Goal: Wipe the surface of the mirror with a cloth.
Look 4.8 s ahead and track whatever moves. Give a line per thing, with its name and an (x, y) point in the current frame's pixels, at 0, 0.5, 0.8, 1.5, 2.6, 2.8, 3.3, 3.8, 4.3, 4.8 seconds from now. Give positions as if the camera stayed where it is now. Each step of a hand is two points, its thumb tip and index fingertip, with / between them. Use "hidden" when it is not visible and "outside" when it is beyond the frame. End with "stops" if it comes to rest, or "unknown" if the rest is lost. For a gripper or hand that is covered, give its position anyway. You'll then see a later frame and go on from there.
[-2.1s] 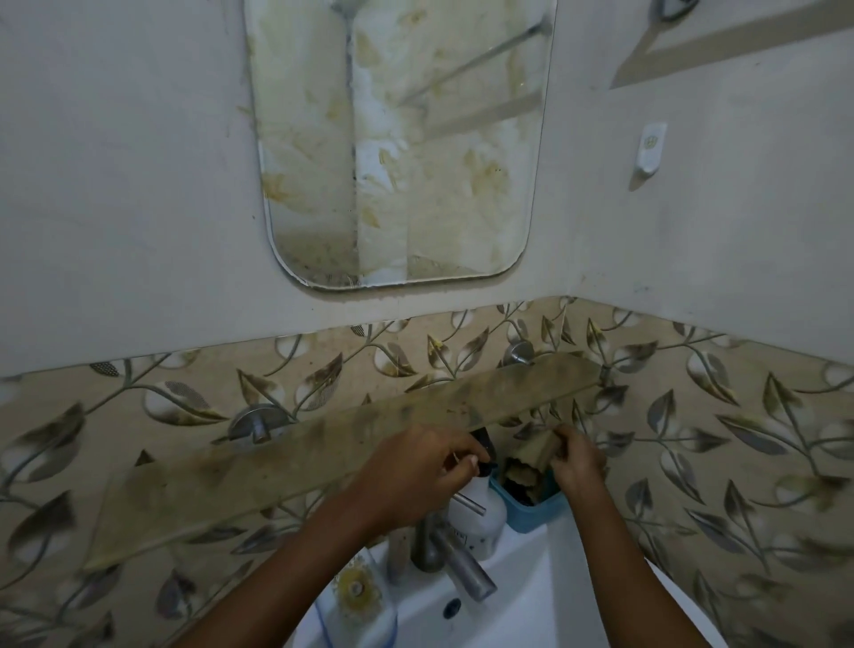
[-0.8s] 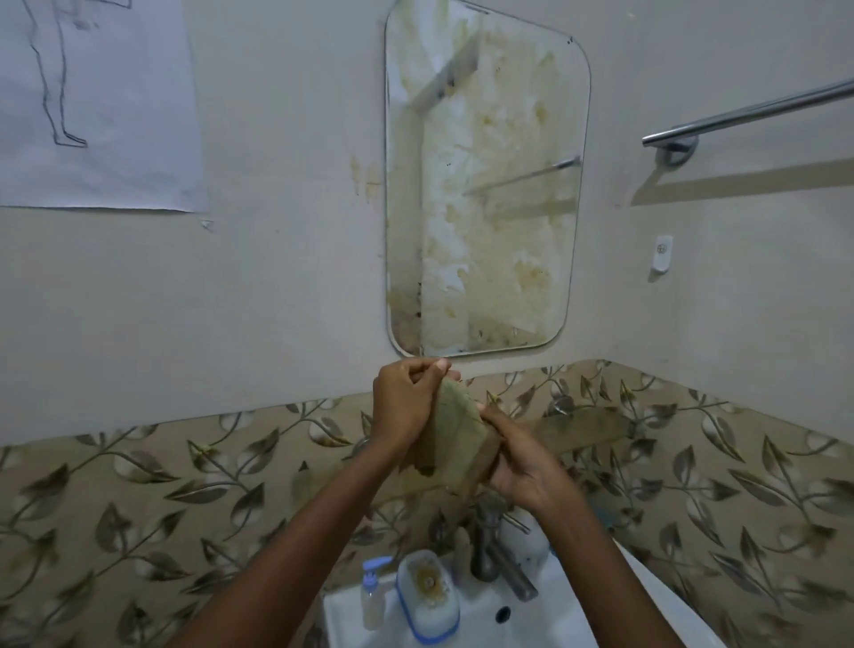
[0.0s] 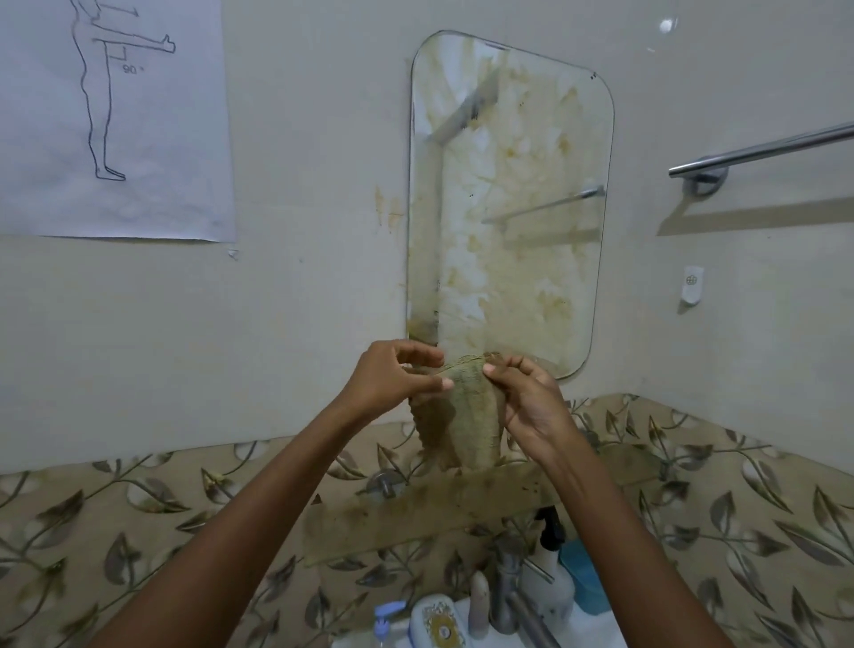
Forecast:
olive-brown cleaning cloth: (462, 414) (457, 334) (487, 267) (449, 231) (484, 71) (530, 78) (603, 117) (546, 143) (448, 145) (552, 172)
left hand: (454, 383)/(445, 354) (478, 283)/(483, 287) (507, 240)/(522, 230) (402, 169)/(400, 127) (413, 177)/(404, 133) (413, 175)/(404, 133) (413, 175)/(403, 132) (411, 176)/(402, 131) (403, 166)/(402, 132) (405, 171)/(403, 128)
right hand: (482, 368)/(497, 360) (490, 328)/(484, 321) (472, 279)/(495, 247) (424, 242)/(438, 204) (458, 77)/(475, 36) (507, 79)/(528, 42) (593, 119)/(617, 100) (522, 138)/(549, 107) (416, 161)/(425, 119) (530, 183)/(552, 148)

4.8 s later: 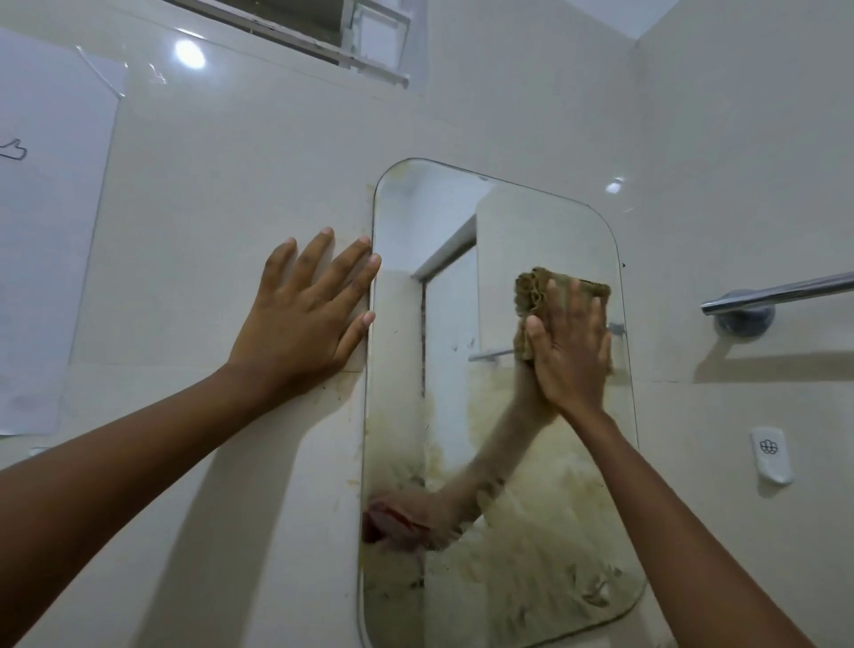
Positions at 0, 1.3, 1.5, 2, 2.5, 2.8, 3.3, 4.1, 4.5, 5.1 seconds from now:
olive-brown cleaning cloth: (560, 307) (401, 393) (413, 400) (562, 392) (609, 406) (540, 430) (374, 476) (591, 462) (617, 503) (437, 575)
left hand: (364, 309)/(362, 257) (369, 308)/(362, 253) (371, 309)/(361, 253) (372, 314)/(363, 254) (373, 313)/(362, 254) (372, 314)/(361, 257) (379, 319)/(363, 256) stops
right hand: (534, 321)/(555, 280) (359, 414)/(375, 359) (372, 417)/(390, 366) (543, 403)/(569, 369) (595, 417)/(632, 390) (508, 437)/(546, 401) (318, 515)/(347, 448) (569, 475)/(606, 444) (601, 514)/(638, 488) (390, 600)/(436, 551)

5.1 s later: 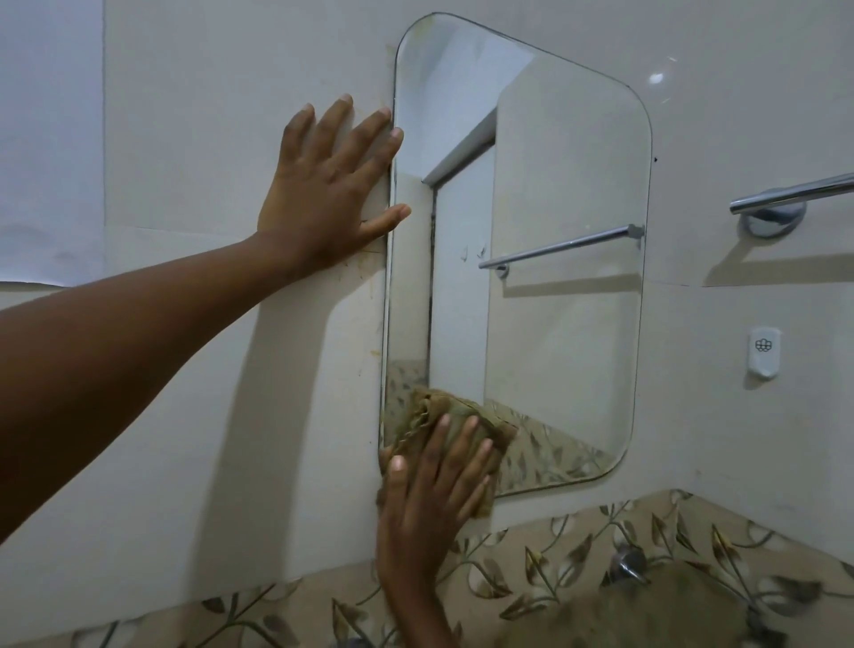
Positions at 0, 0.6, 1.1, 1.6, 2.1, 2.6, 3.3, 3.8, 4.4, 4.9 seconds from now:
olive-brown cleaning cloth: (447, 434) (497, 459) (618, 296) (622, 110) (489, 53) (425, 58) (634, 173) (475, 146) (412, 314) (506, 478)
left hand: (400, 203)/(387, 129) (399, 205)/(384, 130) (397, 204)/(382, 131) (398, 205)/(382, 134) (401, 207)/(386, 137) (405, 206)/(385, 139) (401, 206)/(386, 138) (392, 191)/(381, 141) (400, 201)/(384, 162) (401, 208)/(386, 163)
right hand: (407, 450)/(446, 417) (470, 495)/(493, 442) (596, 302)/(635, 278) (593, 101)/(631, 78) (441, 49)/outside (396, 86)/(393, 27) (617, 167)/(651, 158) (435, 156)/(465, 108) (377, 350)/(380, 296) (502, 504)/(505, 459)

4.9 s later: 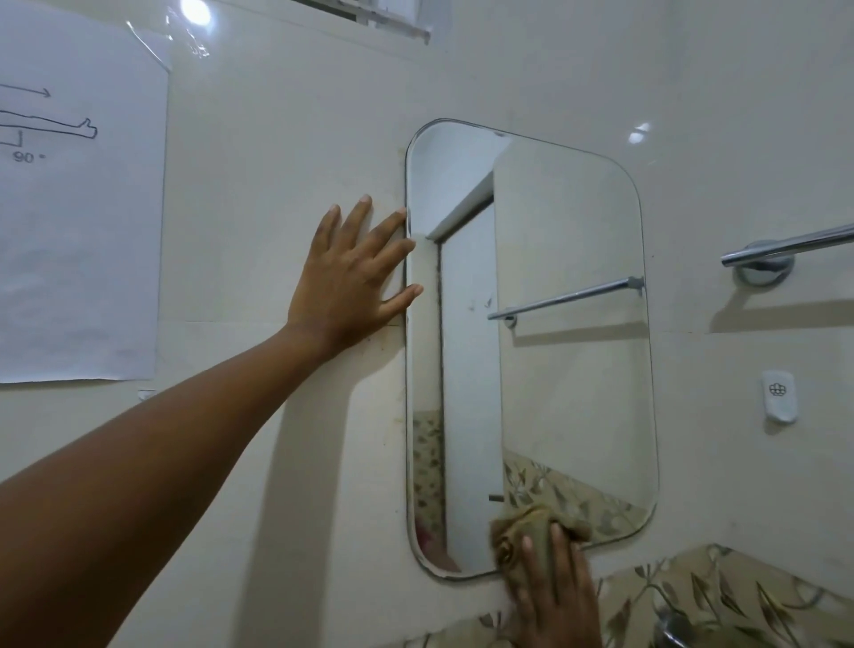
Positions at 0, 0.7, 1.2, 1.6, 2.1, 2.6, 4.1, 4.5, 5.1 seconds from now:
olive-brown cleaning cloth: (534, 541) (622, 271) (577, 162) (430, 198) (634, 304) (422, 382) hidden (641, 310) (449, 191)
right hand: (533, 571)/(531, 521) (610, 278)/(626, 250) (561, 153)/(575, 134) (410, 222)/(400, 181) (619, 311)/(636, 293) (402, 420)/(401, 369) unknown

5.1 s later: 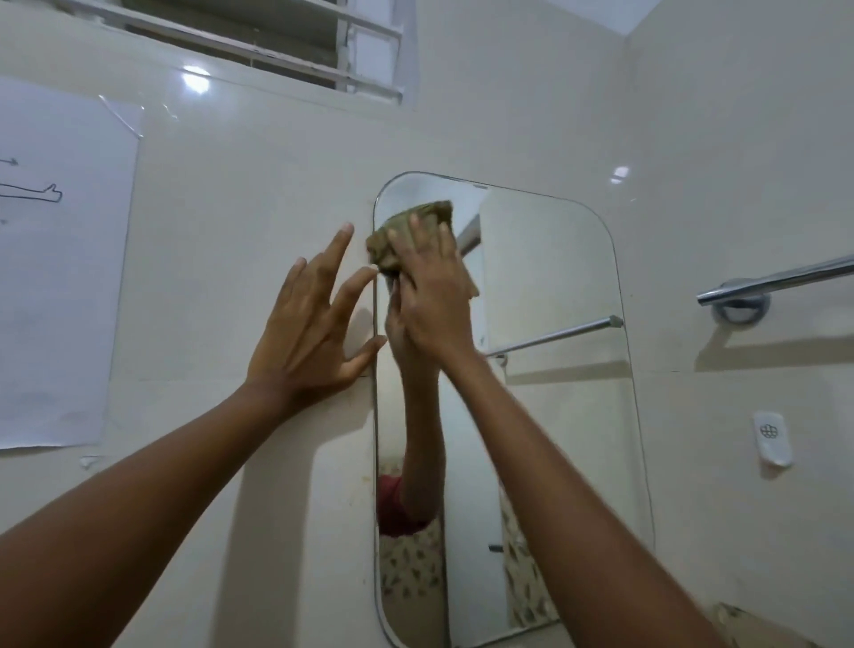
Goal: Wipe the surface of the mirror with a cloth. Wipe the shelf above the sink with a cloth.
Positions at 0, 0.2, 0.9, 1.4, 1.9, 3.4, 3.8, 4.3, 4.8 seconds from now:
olive-brown cleaning cloth: (418, 240) (413, 338) (441, 625) outside outside outside outside outside outside
left hand: (380, 330)/(368, 266) (366, 322)/(382, 267) (381, 346)/(379, 301) (394, 350)/(389, 300) (333, 612)/(350, 580) outside outside outside outside
right hand: (404, 270)/(394, 224) (395, 385)/(379, 334) (424, 635)/(408, 628) outside outside outside outside outside outside

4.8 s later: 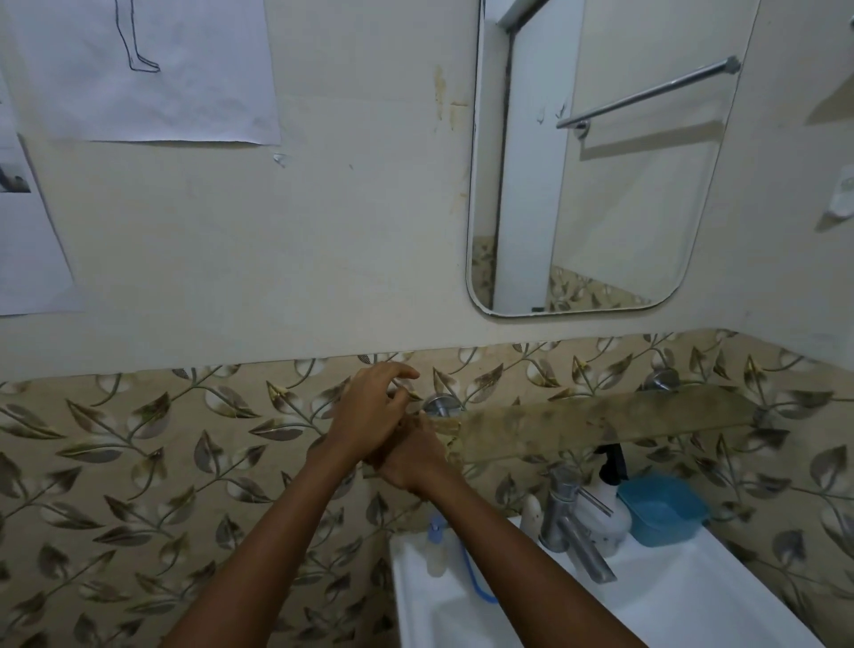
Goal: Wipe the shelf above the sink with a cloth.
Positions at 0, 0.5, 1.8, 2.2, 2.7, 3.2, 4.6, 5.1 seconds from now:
olive-brown cleaning cloth: (430, 438) (493, 437) (592, 425) (645, 420) (699, 410) (724, 415) (726, 408) (687, 427)
left hand: (404, 386)/(416, 378) (414, 396)/(428, 386) (473, 405)/(482, 397) (495, 400)/(505, 393) (535, 390)/(549, 383) (527, 390)/(537, 386) stops
right hand: (361, 445)/(363, 416) (427, 437)/(418, 411) (541, 412)/(534, 390) (600, 404)/(592, 386) (650, 393)/(642, 379) (678, 393)/(681, 386) (689, 385)/(728, 384) (631, 399)/(657, 389)

